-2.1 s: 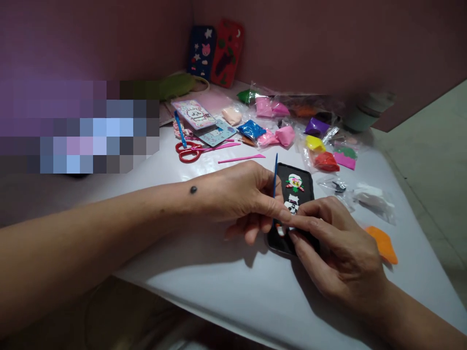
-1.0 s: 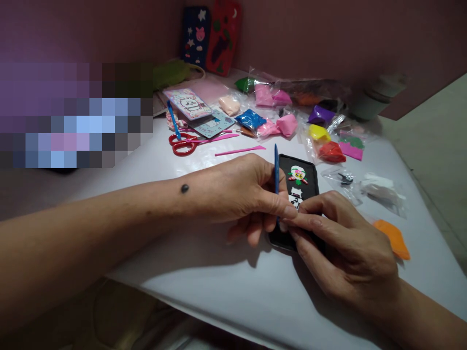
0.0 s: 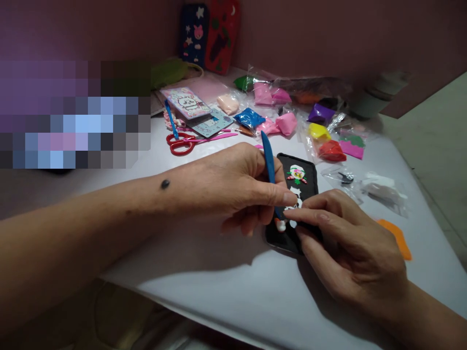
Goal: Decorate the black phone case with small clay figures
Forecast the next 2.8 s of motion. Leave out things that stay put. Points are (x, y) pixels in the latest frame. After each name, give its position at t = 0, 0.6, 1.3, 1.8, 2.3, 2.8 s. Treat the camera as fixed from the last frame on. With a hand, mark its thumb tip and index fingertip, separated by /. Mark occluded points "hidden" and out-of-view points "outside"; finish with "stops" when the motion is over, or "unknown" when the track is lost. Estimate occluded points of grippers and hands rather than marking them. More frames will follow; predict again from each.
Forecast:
black phone case: (295, 203) (293, 203) (293, 202) (297, 204) (303, 196) (314, 192)
blue plastic sculpting tool: (271, 174) (270, 177) (270, 176) (248, 156) (252, 182) (261, 177)
left hand: (304, 206)/(284, 216) (305, 209)/(284, 215) (300, 209)/(282, 217) (279, 160)/(253, 187) (277, 182)/(262, 200) (285, 171)/(275, 190)
right hand: (307, 226)/(285, 219) (302, 225)/(284, 222) (298, 222)/(284, 223) (328, 201)/(333, 191) (329, 188)/(316, 180) (322, 214)/(304, 173)

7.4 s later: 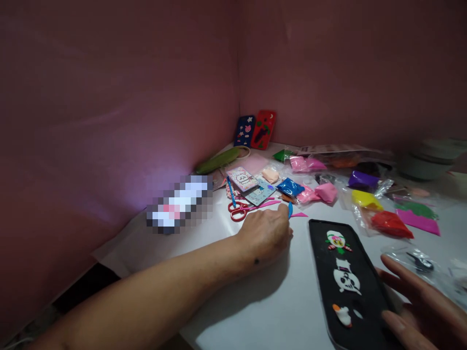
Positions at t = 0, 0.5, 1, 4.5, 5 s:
blue plastic sculpting tool: (290, 210) (284, 219) (290, 218) (294, 221) (294, 221)
clear bag of black clay: (420, 264) (420, 264) (420, 264) hidden outside
left hand: (288, 230)/(283, 220) (280, 221)/(281, 222) (281, 219)/(282, 219) outside unknown

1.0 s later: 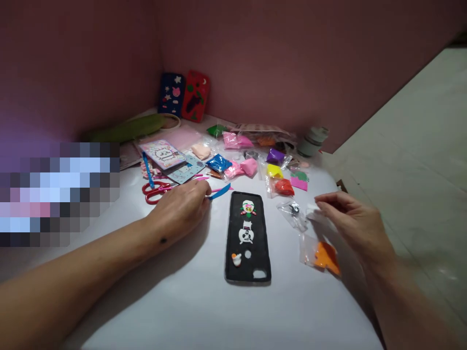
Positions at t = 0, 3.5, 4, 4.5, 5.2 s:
clear bag of black clay: (294, 210) hidden (308, 329) (302, 336) (299, 336)
left hand: (204, 198)/(207, 198) outside/(282, 343) outside (284, 329)/outside (286, 330)/(304, 340)

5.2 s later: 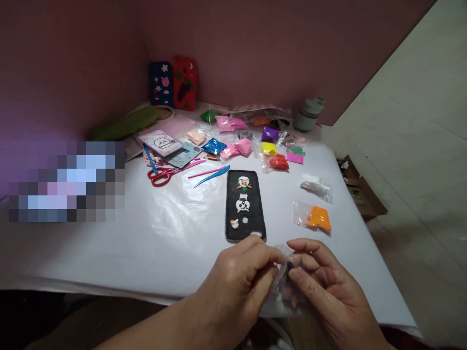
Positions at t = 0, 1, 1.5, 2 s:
left hand: (272, 266)/(287, 271) (278, 277)/(280, 291) (277, 275)/(279, 286) (273, 273)/(268, 282)

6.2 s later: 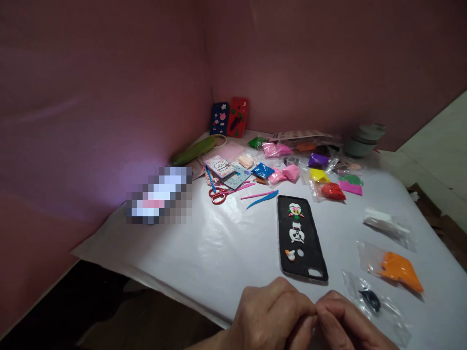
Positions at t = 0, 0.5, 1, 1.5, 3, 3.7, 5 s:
tiny bit of black clay: hidden hidden (298, 284) hidden hidden (315, 289) hidden
left hand: (308, 313)/(314, 328) (306, 312)/(307, 323) (297, 277)/(299, 293) (301, 283)/(291, 291) (327, 335)/(335, 326) (305, 295)/(320, 302) (290, 277)/(295, 290)

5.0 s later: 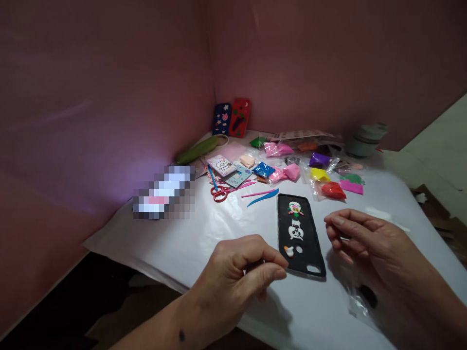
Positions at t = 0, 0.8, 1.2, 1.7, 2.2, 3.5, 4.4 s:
left hand: (285, 268)/(290, 281) (252, 230)/(259, 231) (252, 230)/(256, 233) (250, 227)/(257, 226) (252, 229)/(261, 225) (251, 228)/(254, 229) (250, 229)/(254, 230)
right hand: (325, 216)/(329, 222) (325, 222)/(329, 224) (324, 222)/(327, 226) (324, 225)/(327, 228) (327, 223)/(330, 228) (337, 234)/(337, 234) (312, 288)/(305, 308)

